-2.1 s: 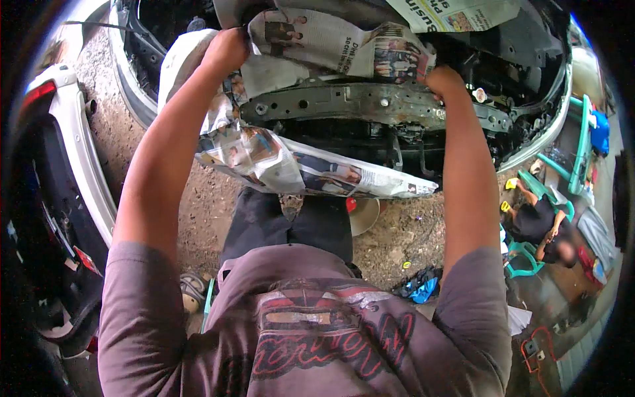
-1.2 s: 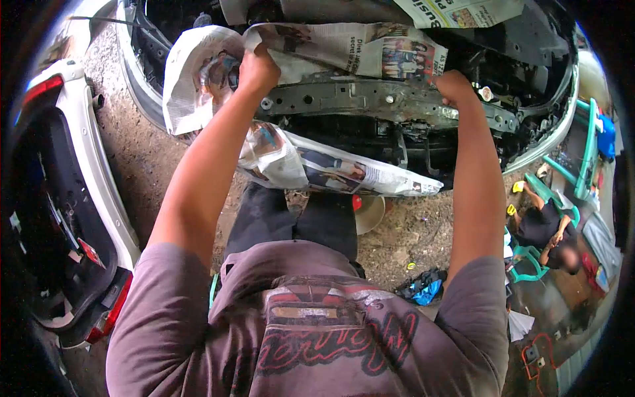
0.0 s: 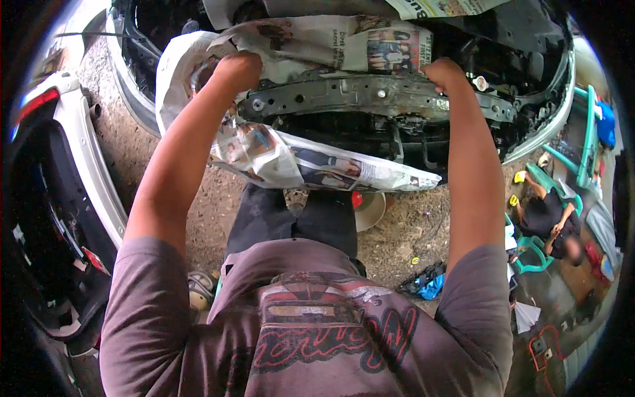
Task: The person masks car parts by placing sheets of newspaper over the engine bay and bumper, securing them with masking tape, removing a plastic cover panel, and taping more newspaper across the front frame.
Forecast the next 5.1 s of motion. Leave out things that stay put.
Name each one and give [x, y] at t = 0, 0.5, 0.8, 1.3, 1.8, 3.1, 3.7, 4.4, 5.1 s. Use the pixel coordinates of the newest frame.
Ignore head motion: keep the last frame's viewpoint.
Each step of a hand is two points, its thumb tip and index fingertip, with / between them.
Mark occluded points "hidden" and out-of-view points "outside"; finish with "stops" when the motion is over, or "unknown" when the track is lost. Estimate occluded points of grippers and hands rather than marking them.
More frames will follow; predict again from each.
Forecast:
roll of masking tape: hidden hidden [454, 75] [402, 118] [364, 155] [284, 177] [318, 179] [311, 186] [366, 114]
left hand: [252, 74]/[253, 69] [306, 71]/[306, 53] [318, 48]/[333, 22] [383, 128]/[395, 76] [347, 182]/[362, 119] [264, 195]/[271, 178] [269, 197]/[268, 185] [268, 199]/[260, 192] [312, 106]/[305, 107]
right hand: [419, 65]/[432, 77] [423, 61]/[434, 65] [444, 72]/[457, 60] [390, 142]/[429, 77] [367, 178]/[390, 95] [282, 195]/[301, 135] [298, 195]/[313, 144] [291, 209]/[277, 180] [362, 113]/[379, 84]

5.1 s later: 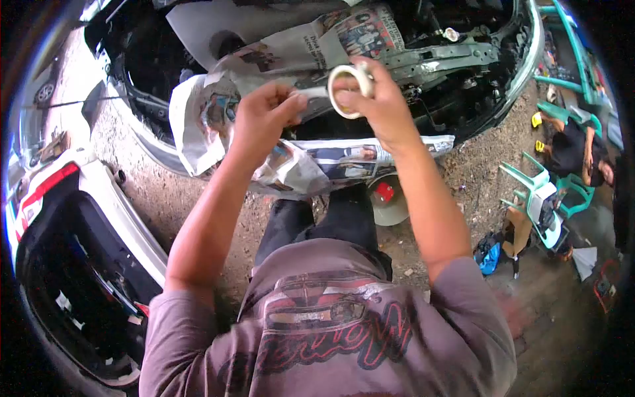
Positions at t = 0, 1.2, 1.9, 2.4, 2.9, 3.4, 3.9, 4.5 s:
folded newspaper sheet with group photo: [310, 50] [311, 47] [343, 38] [340, 39] [307, 48] [338, 46] [327, 43] [327, 43]
roll of masking tape: [349, 90] [345, 29] [326, 25] [319, 28] [352, 30] [415, 113] [467, 157] [427, 278]
left hand: [302, 98]/[298, 103] [313, 28]/[304, 18] [313, 25]/[297, 18] [309, 18]/[278, 4] [314, 21]/[291, 14] [355, 30]/[336, 25] [397, 111]/[388, 98] [320, 243]/[318, 228]
right hand: [345, 90]/[352, 63] [337, 40]/[358, 12] [320, 40]/[337, 9] [318, 42]/[333, 13] [343, 41]/[359, 11] [409, 123]/[430, 88] [458, 168]/[466, 136] [421, 279]/[432, 263]

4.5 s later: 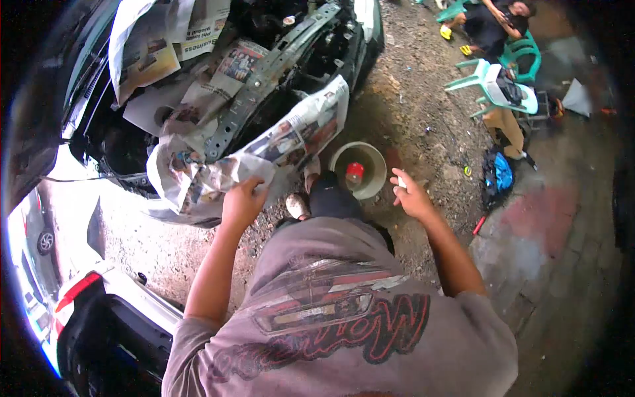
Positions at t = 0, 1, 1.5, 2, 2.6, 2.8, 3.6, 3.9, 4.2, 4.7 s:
roll of masking tape: [402, 184] [496, 195] [521, 136] [502, 6] outside outside outside outside outside outside
newspaper sheet with colorful photos: [144, 48] [144, 48] [144, 48] [144, 48] [144, 48] [154, 19] [153, 55] [146, 57] [149, 46] [178, 21]
left hand: [265, 190]/[260, 182] [443, 200]/[436, 191] [434, 145]/[423, 139] [396, 40]/[384, 36] outside outside [154, 12]/[140, 19] [146, 26]/[126, 37] [133, 18]/[125, 24] outside
right hand: [397, 188]/[394, 168] [492, 198]/[492, 183] [520, 140]/[514, 127] [534, 34]/[526, 32] outside outside outside outside outside outside

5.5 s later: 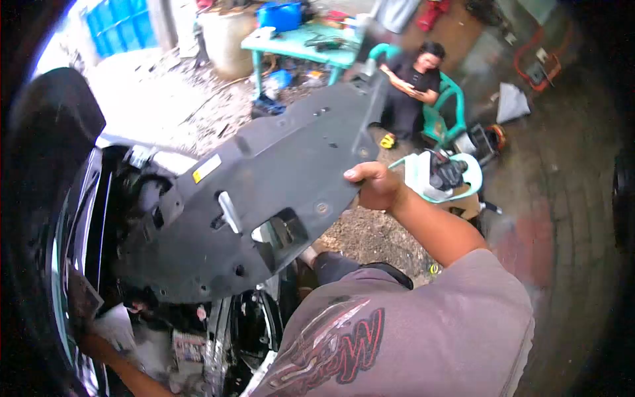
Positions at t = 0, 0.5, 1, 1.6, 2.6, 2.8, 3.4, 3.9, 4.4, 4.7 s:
roll of masking tape: [355, 198] [461, 193] [475, 193] [437, 219] hidden hidden hidden [228, 243] [200, 227] [184, 217]
dark gray plastic cover panel: [263, 194] [440, 153] [481, 164] [380, 182] stops
newspaper sheet with colorful photos: [87, 303] [94, 265] [63, 272] [97, 312] [278, 303] [331, 281] [311, 276] [219, 305] [183, 283] [154, 304]
left hand: [89, 318]/[81, 317] [105, 278]/[92, 282] [75, 276]/[52, 269] [149, 337]/[113, 329] [282, 377]/[266, 370] [307, 392]/[276, 367] [266, 357]/[245, 351] [165, 356]/[155, 350] [138, 330]/[136, 335] [114, 337]/[109, 327]
right hand: [348, 172]/[327, 169] [474, 179]/[468, 172] [483, 182]/[477, 184] [440, 201]/[436, 205] [330, 255]/[299, 228] [298, 249]/[285, 249] [254, 271]/[245, 270] [208, 247]/[206, 247] [211, 235]/[212, 233] [162, 219]/[167, 219]

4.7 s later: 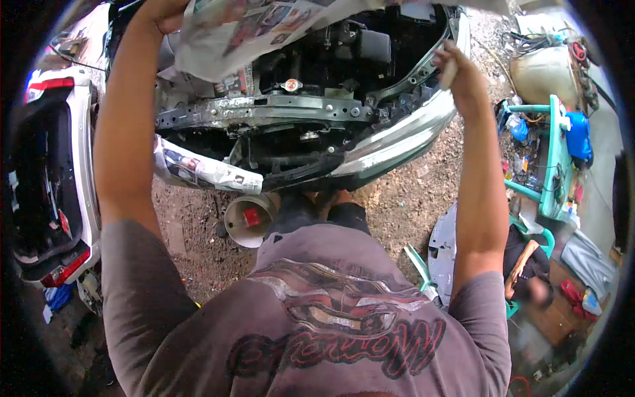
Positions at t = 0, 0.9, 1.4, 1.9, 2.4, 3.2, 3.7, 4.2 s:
roll of masking tape: [449, 74] hidden hidden hidden [399, 81] [401, 79] [401, 79] [389, 75]
newspaper sheet with colorful photos: [268, 25] [279, 60] [299, 65] [304, 67] [311, 66] [311, 65] [311, 65] [304, 69]
left hand: outside [264, 85]/[257, 78] [219, 89]/[218, 88] [229, 82]/[227, 80] [227, 83]/[224, 78] [233, 80]/[225, 77] [234, 77]/[231, 69] [224, 87]/[222, 80]
right hand: [446, 46]/[436, 47] [363, 94]/[367, 92] [378, 84]/[386, 82] [379, 91]/[388, 87] [381, 90]/[390, 88] [380, 88]/[390, 84] [382, 86]/[390, 80] [371, 86]/[380, 82]

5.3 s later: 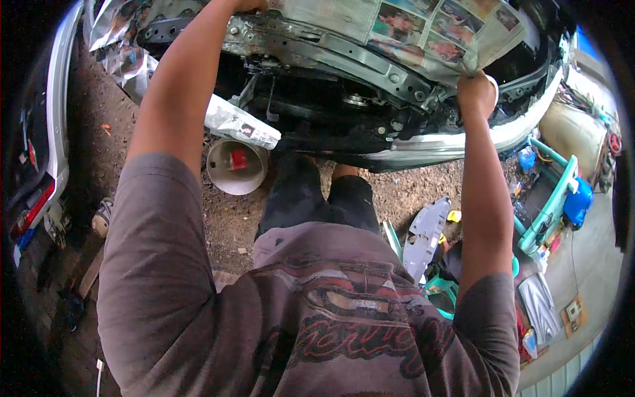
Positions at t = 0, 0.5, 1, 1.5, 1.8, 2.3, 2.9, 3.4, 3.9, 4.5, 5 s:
roll of masking tape: [488, 89] [483, 85] [486, 88] [484, 89] [484, 88] [480, 88] [476, 85] [492, 93] [521, 128] [424, 79] [418, 73]
newspaper sheet with colorful photos: [392, 28] [382, 24] [392, 28] [381, 24] [376, 21] [374, 20] [376, 17] [379, 21] [407, 15] [405, 18] [401, 17]
left hand: [253, 5]/outside [251, 7]/outside [341, 33]/[344, 16] [385, 51]/[400, 46] [402, 69]/[413, 66] [405, 71]/[409, 66] [416, 82]/[427, 79] [429, 81]/[434, 78] [419, 62]/[436, 52] [390, 52]/[406, 42] [384, 47]/[403, 32]
right hand: [464, 76]/[470, 75] [453, 73]/[463, 71] [462, 77]/[465, 74] [460, 85]/[462, 77] [461, 85]/[463, 77] [456, 83]/[457, 82] [452, 83]/[451, 83] [467, 89]/[468, 85] [494, 119]/[504, 105] [400, 82]/[398, 77] [392, 75]/[390, 65]

